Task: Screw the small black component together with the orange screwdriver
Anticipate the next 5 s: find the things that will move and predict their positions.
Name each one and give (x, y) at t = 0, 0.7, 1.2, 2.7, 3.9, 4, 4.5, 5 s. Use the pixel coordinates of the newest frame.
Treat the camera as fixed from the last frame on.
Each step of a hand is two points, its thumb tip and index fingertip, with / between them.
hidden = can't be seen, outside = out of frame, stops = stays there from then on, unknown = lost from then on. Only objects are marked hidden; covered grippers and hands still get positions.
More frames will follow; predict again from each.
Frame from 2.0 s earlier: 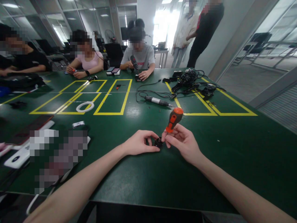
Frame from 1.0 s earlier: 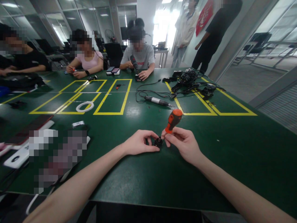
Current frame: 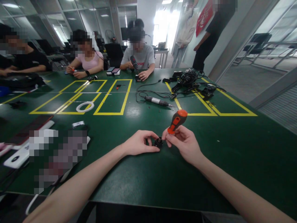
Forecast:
orange and black screwdriver: (174, 125) (175, 125) (176, 124) (172, 122) (170, 120) (171, 122) (171, 123) (169, 123)

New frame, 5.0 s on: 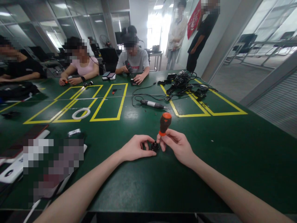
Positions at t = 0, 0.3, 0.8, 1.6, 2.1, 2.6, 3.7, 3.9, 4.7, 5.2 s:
orange and black screwdriver: (164, 126) (164, 129) (168, 131) (167, 122) (166, 126) (164, 126) (170, 128) (167, 126) (172, 128) (171, 132)
right hand: (162, 136)/(159, 140) (160, 138)/(159, 140) (158, 142)/(161, 142) (162, 136)/(160, 138) (162, 138)/(161, 140) (161, 137)/(161, 139) (159, 139)/(165, 142) (159, 138)/(160, 139) (159, 139)/(164, 141) (160, 141)/(163, 139)

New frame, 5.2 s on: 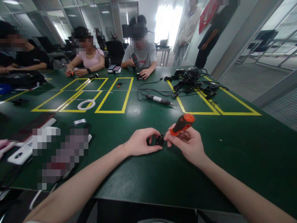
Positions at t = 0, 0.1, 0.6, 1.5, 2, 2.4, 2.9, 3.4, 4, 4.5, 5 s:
orange and black screwdriver: (179, 127) (179, 126) (178, 121) (177, 131) (174, 121) (171, 120) (175, 126) (176, 120) (172, 119) (171, 124) (174, 123)
right hand: (167, 135)/(169, 134) (166, 135)/(169, 135) (167, 132)/(168, 133) (162, 140)/(169, 140) (164, 136)/(166, 135) (167, 134)/(165, 137) (165, 136)/(166, 138) (168, 132)/(169, 132) (168, 132)/(163, 135) (168, 133)/(165, 139) (164, 134)/(167, 137)

